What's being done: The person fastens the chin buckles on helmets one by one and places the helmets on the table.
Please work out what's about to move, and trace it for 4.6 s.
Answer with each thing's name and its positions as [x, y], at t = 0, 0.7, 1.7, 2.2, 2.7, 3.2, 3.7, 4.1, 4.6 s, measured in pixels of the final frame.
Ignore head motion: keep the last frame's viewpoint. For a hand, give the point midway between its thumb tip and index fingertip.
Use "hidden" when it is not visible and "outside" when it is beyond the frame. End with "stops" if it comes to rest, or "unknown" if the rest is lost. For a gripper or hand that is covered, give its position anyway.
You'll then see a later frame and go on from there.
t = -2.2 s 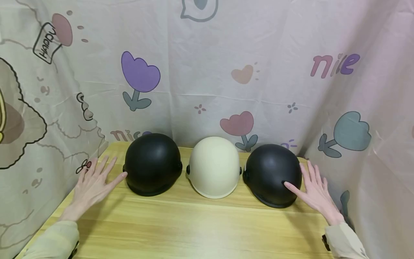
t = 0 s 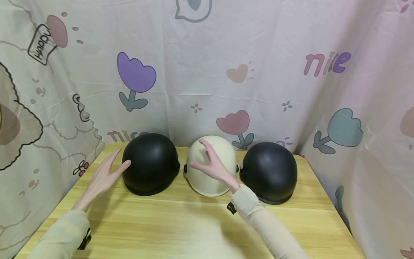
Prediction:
black helmet: [151, 164] [151, 164] [150, 164] [149, 164] [146, 165] [144, 164] [143, 164] stops
left hand: [116, 155] [118, 148] [125, 152] [126, 152] [125, 150] [126, 148] [125, 145] [125, 145] [127, 142]
right hand: [191, 151] [170, 154] [161, 158] [159, 158] stops

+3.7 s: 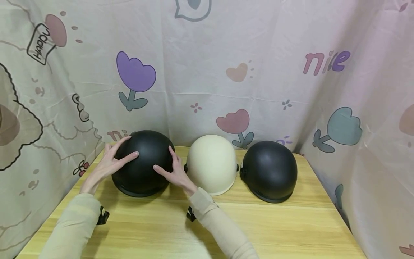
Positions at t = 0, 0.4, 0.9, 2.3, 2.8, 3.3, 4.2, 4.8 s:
left hand: [125, 145] [125, 144] [127, 142] [117, 133] [121, 131] [127, 132] [126, 138] [126, 141]
right hand: [157, 156] [158, 157] [158, 157] [160, 153] [158, 153] [157, 152] [160, 147] [157, 150]

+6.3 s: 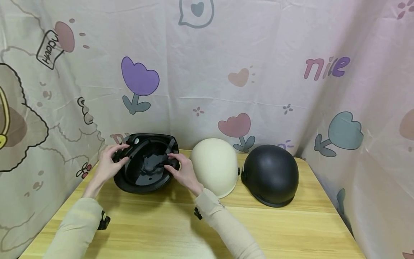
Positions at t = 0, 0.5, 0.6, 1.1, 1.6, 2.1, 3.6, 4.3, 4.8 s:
black helmet: [146, 163] [147, 164] [148, 165] [151, 166] [153, 169] [155, 170] [153, 171] stops
left hand: [121, 152] [119, 155] [119, 154] [123, 153] [125, 156] [126, 159] [126, 160] [126, 157] [120, 154]
right hand: [161, 162] [162, 164] [163, 164] [159, 168] [153, 177] [155, 183] [157, 166] [157, 167] [157, 173]

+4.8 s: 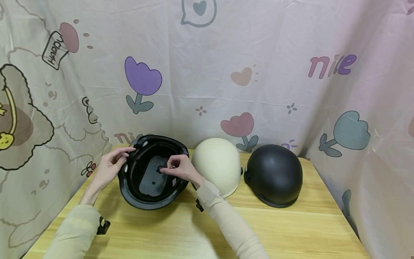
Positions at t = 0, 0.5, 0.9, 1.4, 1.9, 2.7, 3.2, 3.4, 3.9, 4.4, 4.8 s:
left hand: [123, 153] [119, 153] [117, 153] [115, 156] [112, 158] [109, 152] [105, 138] [106, 136] [119, 136] [131, 143] [138, 155]
right hand: [160, 172] [157, 165] [157, 162] [157, 163] [156, 165] [157, 167] [157, 164] [157, 163] [157, 160] [159, 162] [156, 159]

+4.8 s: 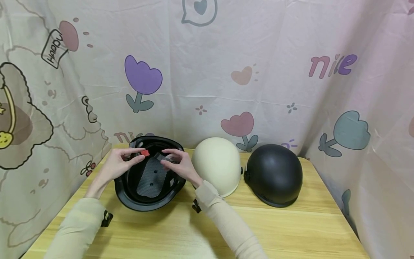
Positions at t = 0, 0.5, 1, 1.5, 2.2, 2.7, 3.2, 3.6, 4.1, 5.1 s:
left hand: [138, 154] [137, 157] [136, 159] [135, 159] [136, 160] [138, 161] [138, 163] [139, 162] [137, 164] [139, 167]

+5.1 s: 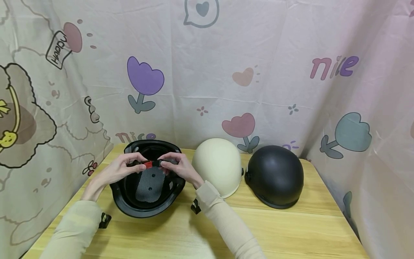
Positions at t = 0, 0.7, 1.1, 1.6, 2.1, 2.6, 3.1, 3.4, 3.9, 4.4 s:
left hand: [140, 167] [142, 169] [142, 168] [141, 162] [138, 156] [135, 156] [125, 162] [119, 159] [117, 160] [114, 161]
right hand: [154, 164] [153, 166] [153, 166] [153, 163] [154, 164] [155, 163] [154, 169] [160, 169] [164, 169] [165, 175]

